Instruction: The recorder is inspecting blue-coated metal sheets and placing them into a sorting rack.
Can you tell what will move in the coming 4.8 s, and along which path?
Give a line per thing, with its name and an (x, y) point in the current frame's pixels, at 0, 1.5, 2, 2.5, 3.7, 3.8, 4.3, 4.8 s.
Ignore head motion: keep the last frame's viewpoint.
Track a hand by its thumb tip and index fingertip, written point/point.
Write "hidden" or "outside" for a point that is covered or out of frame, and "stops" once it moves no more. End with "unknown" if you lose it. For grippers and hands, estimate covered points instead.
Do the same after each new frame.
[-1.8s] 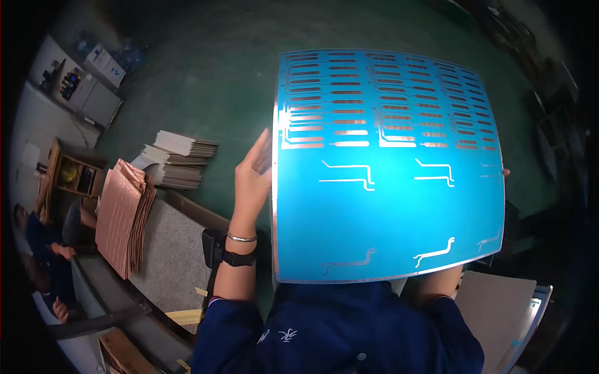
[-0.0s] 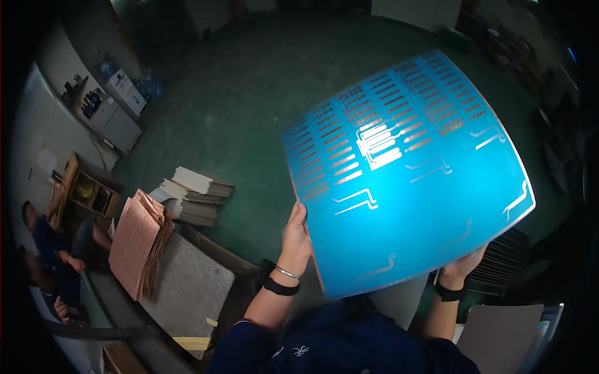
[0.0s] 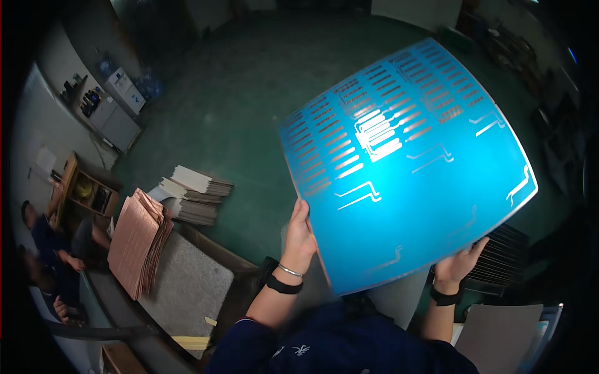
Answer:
blue-coated metal sheet: hidden hidden hidden hidden (464, 149) (483, 146) (447, 168) (467, 166)
left hand: (306, 204)/(313, 196) (311, 241)/(314, 236) (310, 241)/(314, 238) (311, 243)/(314, 239) (318, 240)/(321, 236) (322, 238)/(325, 234) (337, 234)/(340, 230) (340, 232)/(342, 229)
right hand: (478, 238)/(466, 217) (425, 186)/(429, 177) (414, 170)/(417, 162) (387, 191)/(392, 183) (515, 181)/(508, 194) (540, 197)/(530, 206) (495, 176)/(508, 194) (538, 196)/(532, 216)

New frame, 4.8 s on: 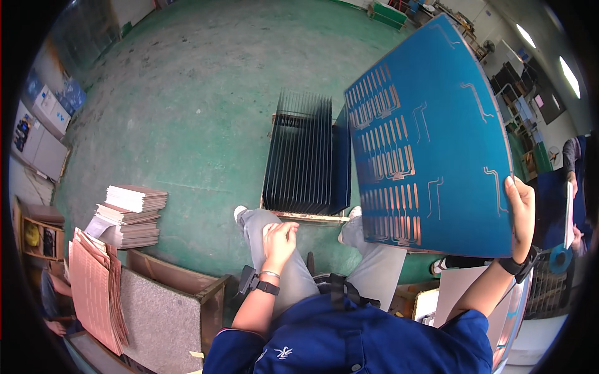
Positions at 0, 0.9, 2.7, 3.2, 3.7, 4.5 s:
blue-coated metal sheet: (429, 150) (363, 185) (343, 187) (276, 126) (245, 126) (183, 164)
left hand: (294, 229)/(296, 225) (245, 214)/(262, 214) (228, 234)/(239, 235) unknown
right hand: (508, 178)/(501, 196) (452, 201)/(435, 203) (439, 171)/(423, 163) (391, 148)/(377, 134) (348, 134)/(339, 123) (288, 118)/(277, 119)

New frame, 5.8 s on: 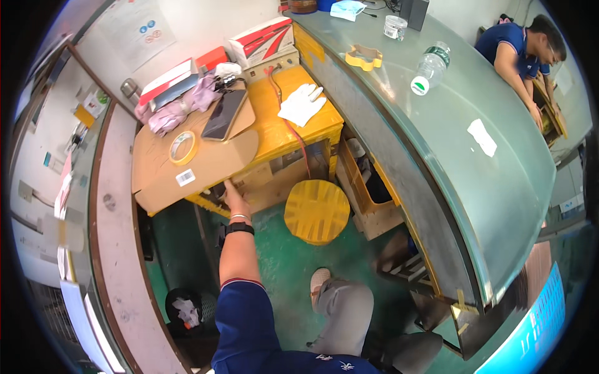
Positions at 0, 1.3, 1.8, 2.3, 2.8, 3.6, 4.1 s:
left hand: (225, 179)/(228, 185) (218, 173)/(220, 174) (220, 169)/(222, 166) (345, 279)/(350, 276) outside outside outside

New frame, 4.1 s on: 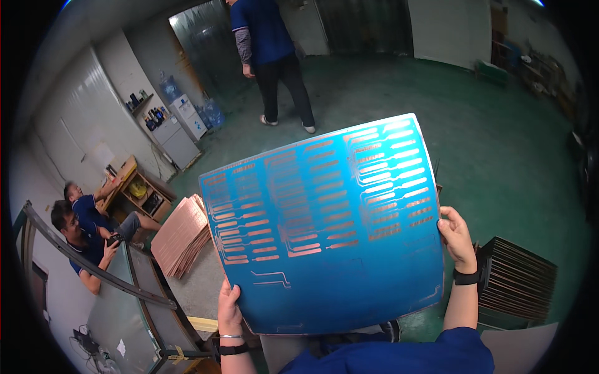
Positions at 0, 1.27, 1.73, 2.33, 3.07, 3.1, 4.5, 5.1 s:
blue-coated metal sheet: (326, 226) (321, 202) (355, 230) (332, 238) (289, 214) (289, 213) (311, 218) (363, 171)
left hand: (237, 285)/(238, 270) (243, 245)/(240, 242) (266, 243)/(256, 232) (245, 275)/(250, 265) (227, 293)/(228, 280) (227, 293)/(228, 280) (249, 279)/(250, 266) (309, 239)/(317, 228)
right hand: (440, 220)/(434, 214) (455, 150)/(450, 142) (429, 179)/(416, 173) (417, 189)/(400, 185) (407, 202)/(400, 196) (409, 203)/(401, 196) (425, 212)/(415, 211) (430, 192)/(427, 184)

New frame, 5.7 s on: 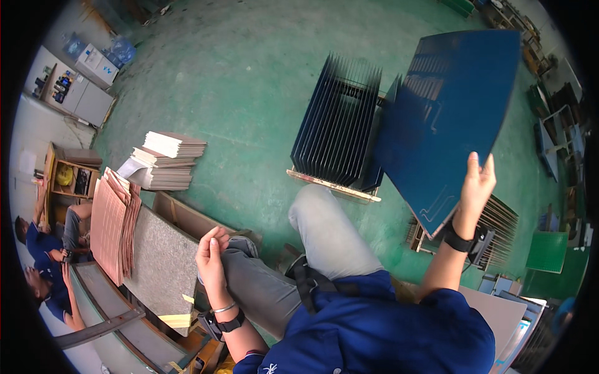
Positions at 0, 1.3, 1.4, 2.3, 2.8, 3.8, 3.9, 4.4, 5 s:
blue-coated metal sheet: (445, 122) (390, 118) (387, 123) (385, 121) (391, 115) hidden hidden hidden hidden
blue-coated metal sheet: hidden hidden hidden hidden (373, 115) (421, 157) (416, 170) (415, 192) (385, 168)
left hand: (213, 238)/(217, 228) (204, 248)/(206, 254) (206, 251)/(210, 254) (215, 254)/(221, 253) (223, 253)/(231, 250) (284, 218)/(301, 213) (287, 223)/(298, 214) (279, 216)/(286, 208) (282, 235)/(284, 228)
right hand: (473, 153)/(476, 143) (398, 120)/(403, 106) (392, 121)/(398, 109) (365, 145)/(376, 128) (368, 143)/(370, 145) (514, 223)/(504, 212) (507, 223)/(494, 216) (495, 233)/(490, 207) (469, 228)/(468, 204)

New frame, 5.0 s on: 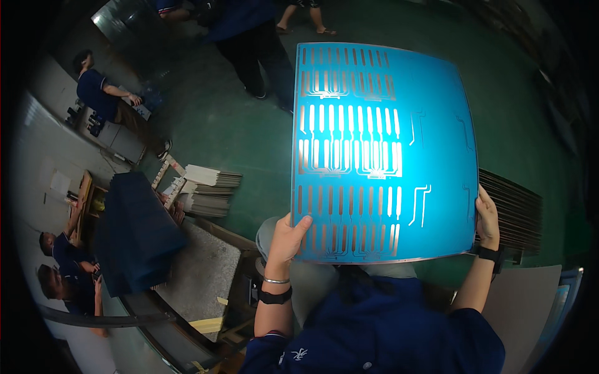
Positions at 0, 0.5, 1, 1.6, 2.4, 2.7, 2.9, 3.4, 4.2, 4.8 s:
blue-coated metal sheet: (386, 154) (390, 144) (396, 150) (396, 151) (332, 115) (311, 160) (303, 196) (287, 218) (257, 187) (324, 200)
left hand: (310, 215)/(312, 215) (307, 226)/(307, 224) (304, 228)/(305, 228) (305, 229)/(306, 231) (318, 220)/(318, 204) (257, 239)/(261, 226) (241, 258)/(247, 247) (233, 278)/(237, 269) (212, 269)/(208, 269) (239, 255)/(239, 240)
right hand: (477, 197)/(473, 180) (485, 163)/(475, 161) (492, 162)/(482, 160) (492, 163)/(481, 159) (444, 154)/(434, 144) (457, 146)/(444, 139) (430, 156)/(418, 157) (402, 172)/(395, 177) (441, 98)/(439, 86) (386, 141)/(386, 114)

